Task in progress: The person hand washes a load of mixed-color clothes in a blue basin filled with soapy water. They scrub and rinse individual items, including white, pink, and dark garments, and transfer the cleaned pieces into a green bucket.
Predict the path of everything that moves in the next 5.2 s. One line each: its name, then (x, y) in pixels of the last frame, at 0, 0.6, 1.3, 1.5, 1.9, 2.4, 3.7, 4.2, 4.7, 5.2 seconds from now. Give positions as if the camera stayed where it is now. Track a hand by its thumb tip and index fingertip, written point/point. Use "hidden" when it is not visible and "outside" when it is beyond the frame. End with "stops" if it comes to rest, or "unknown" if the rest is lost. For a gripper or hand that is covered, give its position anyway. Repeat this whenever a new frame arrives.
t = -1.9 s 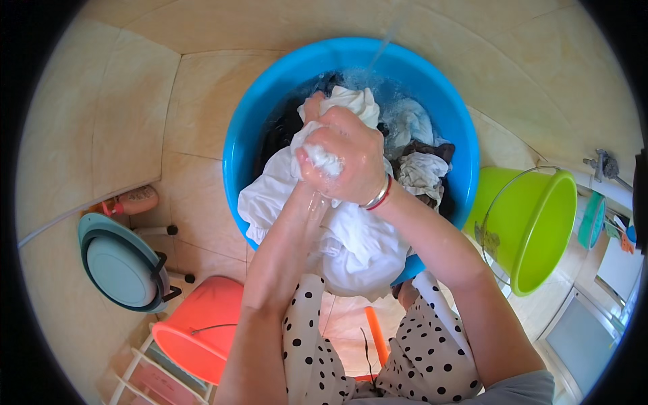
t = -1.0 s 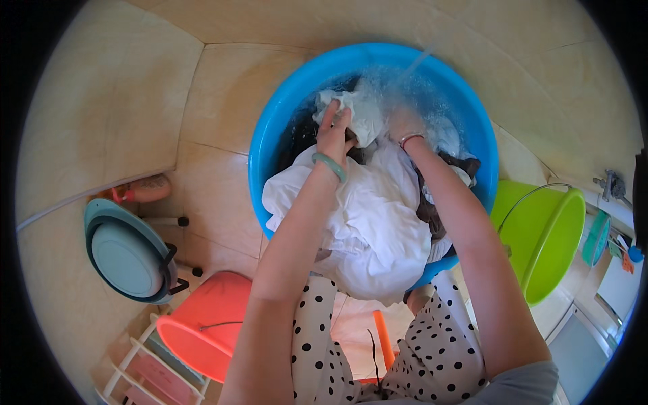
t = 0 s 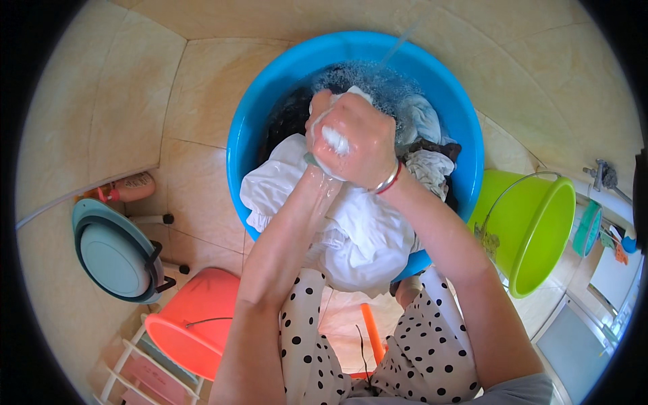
white T-shirt with black lettering: (339, 127) (345, 98) (356, 117) (358, 112) (342, 126) (351, 95) (338, 122) (360, 99) (350, 99) (359, 109)
left hand: (330, 101)/(347, 95) (348, 111)/(330, 86) (355, 84)/(379, 92) (352, 80)/(380, 86) (332, 89)/(357, 87) (350, 108)/(312, 81) (325, 90)/(345, 88) (341, 93)/(316, 81) (334, 81)/(343, 82) (344, 85)/(371, 75)
right hand: (326, 129)/(334, 122) (373, 114)/(375, 98) (314, 205)/(306, 183) (306, 167)/(309, 150) (336, 122)/(337, 120) (391, 92)/(399, 77) (327, 134)/(337, 131) (393, 95)/(403, 83) (368, 98)/(369, 98) (303, 182)/(307, 160)

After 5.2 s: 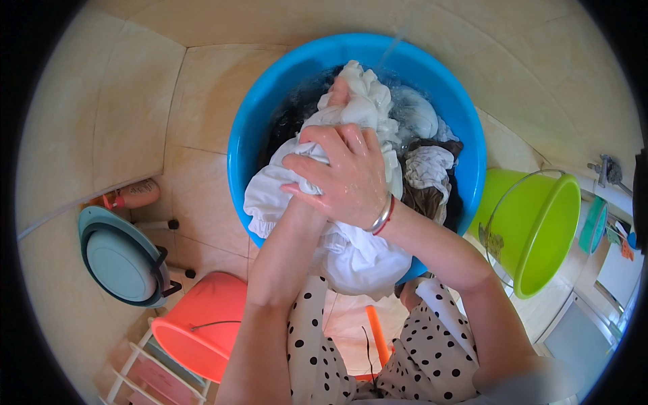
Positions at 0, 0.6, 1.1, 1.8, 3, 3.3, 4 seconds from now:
white T-shirt with black lettering: (352, 113) (367, 127) (355, 110) (358, 107) (427, 134) (399, 165) (409, 162)
left hand: (337, 89)/(363, 78) (332, 97)/(354, 98) (276, 73)/(280, 80) (347, 124)/(348, 93) (373, 128)/(396, 122) (379, 139)/(405, 141) (358, 111)/(402, 111)
right hand: (299, 189)/(301, 167) (387, 88)/(393, 91) (436, 114)/(441, 90) (378, 110)/(375, 95) (516, 111)/(474, 74) (441, 115)/(390, 100) (460, 145)/(448, 125)

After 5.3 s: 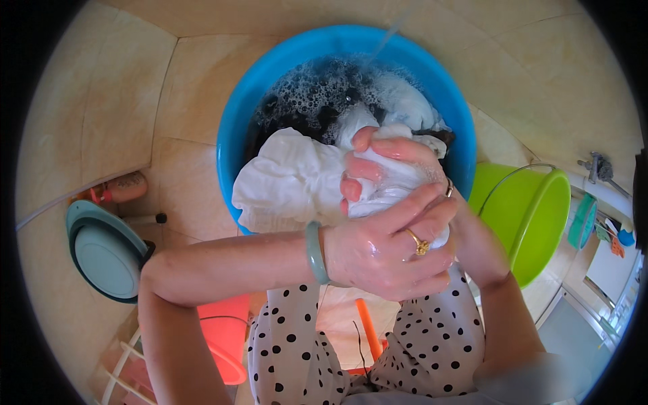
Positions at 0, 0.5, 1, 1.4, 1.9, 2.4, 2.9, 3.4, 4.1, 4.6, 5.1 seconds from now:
white T-shirt with black lettering: (393, 182) (379, 189) (372, 176) (390, 137) (490, 200) (563, 249) (564, 259) (540, 237) (505, 300) (461, 271) (422, 282)
left hand: (428, 260)/(417, 259) (399, 261)/(405, 241) (388, 226)/(395, 218) (332, 90)/(351, 99) (492, 141)/(475, 145) (562, 238)/(569, 215) (550, 279)/(548, 267) (518, 101)/(495, 107) (437, 318)/(450, 256) (442, 401)/(444, 211) (381, 348)/(501, 309)
right hand: (374, 140)/(354, 146) (327, 164)/(342, 183) (326, 155)/(349, 168) (463, 113)/(413, 113) (523, 221)/(531, 180) (572, 253)/(575, 240) (567, 288)/(576, 257) (579, 256)/(579, 254) (601, 299)/(611, 190) (567, 205)/(543, 183) (493, 246)/(498, 204)

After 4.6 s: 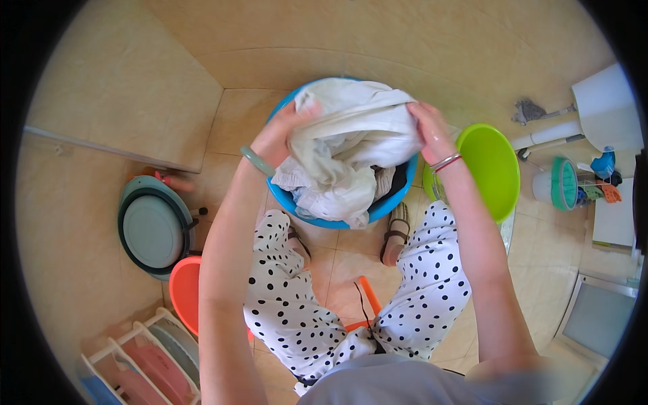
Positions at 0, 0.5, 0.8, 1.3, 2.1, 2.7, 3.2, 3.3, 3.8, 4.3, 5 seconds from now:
white T-shirt with black lettering: (354, 127) (345, 138) (381, 143) (341, 139) (393, 129) (382, 144) (354, 150) (378, 137) (544, 148) (467, 176) hidden
left hand: (320, 101)/(333, 103) (307, 92)/(328, 92) (347, 168)/(330, 135) (322, 102)/(345, 99) (304, 143)/(296, 132) (410, 145)/(408, 126) (302, 116)/(320, 117) (299, 123)/(313, 128) (522, 151)/(528, 158) (455, 158)/(452, 160) (339, 133)/(344, 131)
right hand: (408, 100)/(396, 101) (388, 137)/(392, 126) (410, 96)/(394, 101) (374, 123)/(364, 130) (496, 82)/(491, 79) (344, 158)/(334, 157) (429, 116)/(420, 124) (483, 102)/(466, 98) (603, 165)/(592, 146) (491, 159)/(495, 154) (382, 148)/(382, 140)

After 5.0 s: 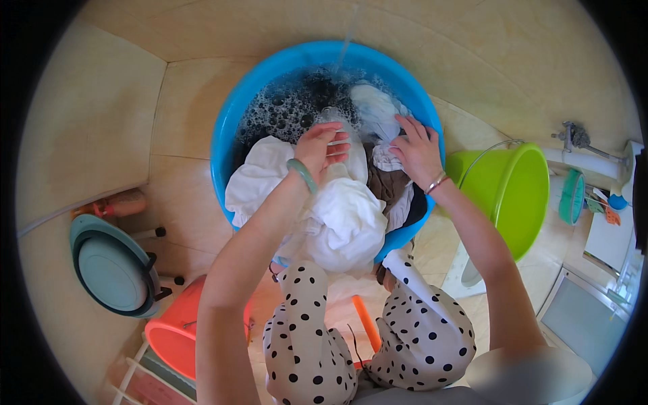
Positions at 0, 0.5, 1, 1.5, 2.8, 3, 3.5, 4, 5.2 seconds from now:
brown and white garment: (388, 168) (409, 145) (318, 105) (313, 112) (319, 124) (312, 122) (308, 119) (324, 117) (302, 138)
left hand: (333, 130)/(340, 125) (357, 123)/(372, 129) (298, 103)/(286, 97) (299, 101)/(290, 92) (300, 113)/(287, 100) (293, 108)/(289, 104) (296, 117)/(298, 102) (287, 100)/(294, 98) (286, 113)/(297, 107)
right hand: (394, 152)/(395, 140) (463, 97)/(453, 102) (353, 91)/(358, 76) (330, 101)/(325, 97) (346, 112)/(346, 107) (329, 100)/(322, 93) (267, 172)/(271, 159) (341, 80)/(346, 83) (283, 128)/(292, 130)

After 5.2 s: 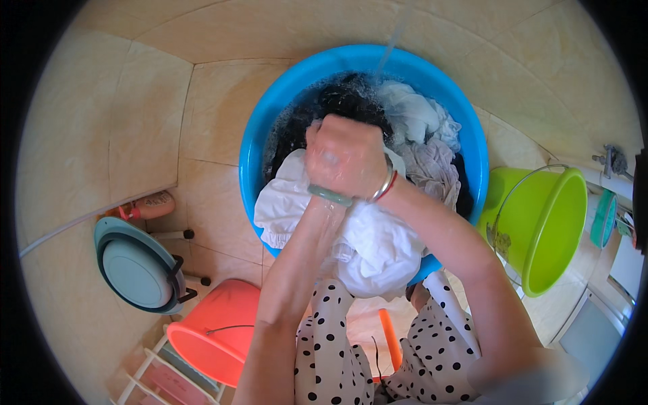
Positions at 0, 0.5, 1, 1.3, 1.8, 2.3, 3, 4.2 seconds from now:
brown and white garment: (339, 154) (357, 127) (367, 142) (384, 145) (406, 134) (389, 155) (384, 162) (565, 233)
left hand: (322, 124)/(334, 118) (340, 119)/(331, 101) (323, 116)/(349, 113) (346, 136)/(360, 120) (363, 132)/(380, 119) (398, 161)/(400, 146) (395, 217)/(403, 213) (351, 228)/(358, 177)
right hand: (318, 145)/(328, 147) (382, 121)/(388, 108) (385, 163)/(392, 137) (438, 153)/(431, 125) (428, 119)/(422, 104) (405, 134)/(379, 126) (362, 139)/(351, 155) (571, 232)/(577, 220)

